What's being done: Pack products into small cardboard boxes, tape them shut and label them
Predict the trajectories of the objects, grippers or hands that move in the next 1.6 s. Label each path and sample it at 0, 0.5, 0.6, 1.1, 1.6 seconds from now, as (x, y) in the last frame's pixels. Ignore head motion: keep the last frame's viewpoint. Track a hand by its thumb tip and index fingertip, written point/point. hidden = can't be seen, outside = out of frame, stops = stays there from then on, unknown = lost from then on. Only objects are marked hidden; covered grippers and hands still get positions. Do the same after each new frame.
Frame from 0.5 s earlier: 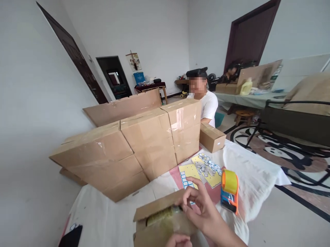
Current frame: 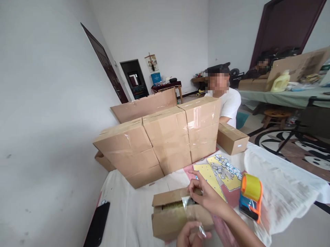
right hand: (189, 194)/(188, 173) (192, 194)/(190, 176) (192, 195)/(190, 177) (193, 194)/(188, 177) (192, 196)/(184, 182)

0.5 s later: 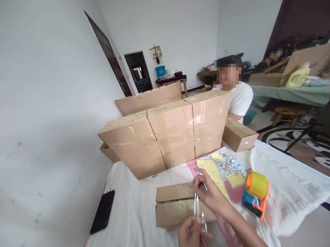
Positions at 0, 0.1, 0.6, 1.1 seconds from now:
right hand: (195, 187)/(193, 170) (195, 188)/(193, 171) (196, 187)/(192, 170) (195, 189)/(188, 176)

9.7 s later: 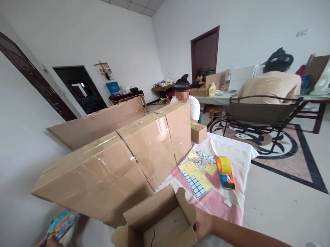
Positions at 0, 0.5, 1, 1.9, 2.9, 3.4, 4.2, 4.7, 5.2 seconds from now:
small cardboard box: hidden (156, 232) (161, 237) (179, 219) (181, 214) (185, 217) (184, 218) (187, 222) (190, 226)
blue and yellow printed pouch: hidden hidden (143, 229) (184, 213) hidden hidden hidden hidden hidden
orange and blue tape dispenser: (225, 172) (225, 172) (225, 172) (225, 172) (225, 172) (226, 172) (231, 198) (229, 216) hidden

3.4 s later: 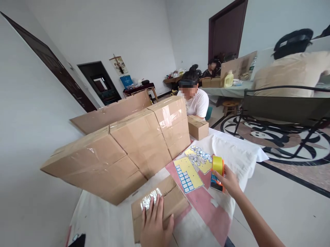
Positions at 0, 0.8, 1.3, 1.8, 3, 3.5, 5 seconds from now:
small cardboard box: (160, 208) (160, 208) (160, 212) (162, 215) (158, 214) stops
orange and blue tape dispenser: (218, 173) (213, 201) (206, 219) hidden hidden (222, 199) hidden
left hand: (165, 212)/(161, 198) (167, 212)/(163, 198) (168, 215)/(166, 203) (170, 215)/(165, 199) (217, 246)/outside outside outside
right hand: (213, 171)/(216, 168) (211, 196)/(204, 189) (212, 210)/(201, 202) unknown

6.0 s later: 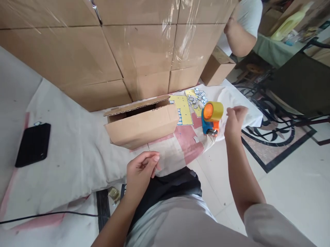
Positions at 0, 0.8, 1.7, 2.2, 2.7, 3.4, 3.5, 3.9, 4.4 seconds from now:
strip of clear tape: hidden hidden (142, 108) (150, 66) (135, 106) (139, 117) stops
yellow sheet of blue-edged labels: (181, 110) (181, 110) (181, 110) (181, 110) (181, 110) (181, 110) (182, 110) (184, 110) (193, 149)
left hand: (156, 155)/(158, 155) (135, 154)/(132, 147) (142, 136)/(148, 123) (145, 134)/(133, 114) (145, 134)/(146, 121) (182, 145)/(187, 141) (187, 141)/(189, 130) (183, 134)/(180, 123) (172, 163)/(178, 157)
right hand: (229, 107)/(229, 111) (231, 173)/(224, 170) (139, 108)/(142, 108) (160, 80)/(168, 86) (141, 108)/(142, 109) (186, 106)/(191, 104) unknown

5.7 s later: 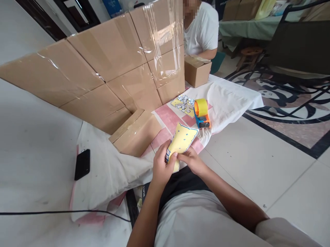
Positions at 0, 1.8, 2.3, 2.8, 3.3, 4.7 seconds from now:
yellow sheet of blue-edged labels: (180, 145) (174, 117) stops
small white label sticker: hidden (158, 153) (160, 157) (164, 153) (177, 122) (157, 126)
left hand: (175, 152)/(171, 140) (157, 153)/(158, 152) (156, 155)/(159, 153) unknown
right hand: (173, 155)/(171, 151) (178, 118)/(173, 118) (161, 161)/(160, 159) (166, 157)/(165, 157) (176, 122)/(174, 122) (157, 125)/(153, 125)

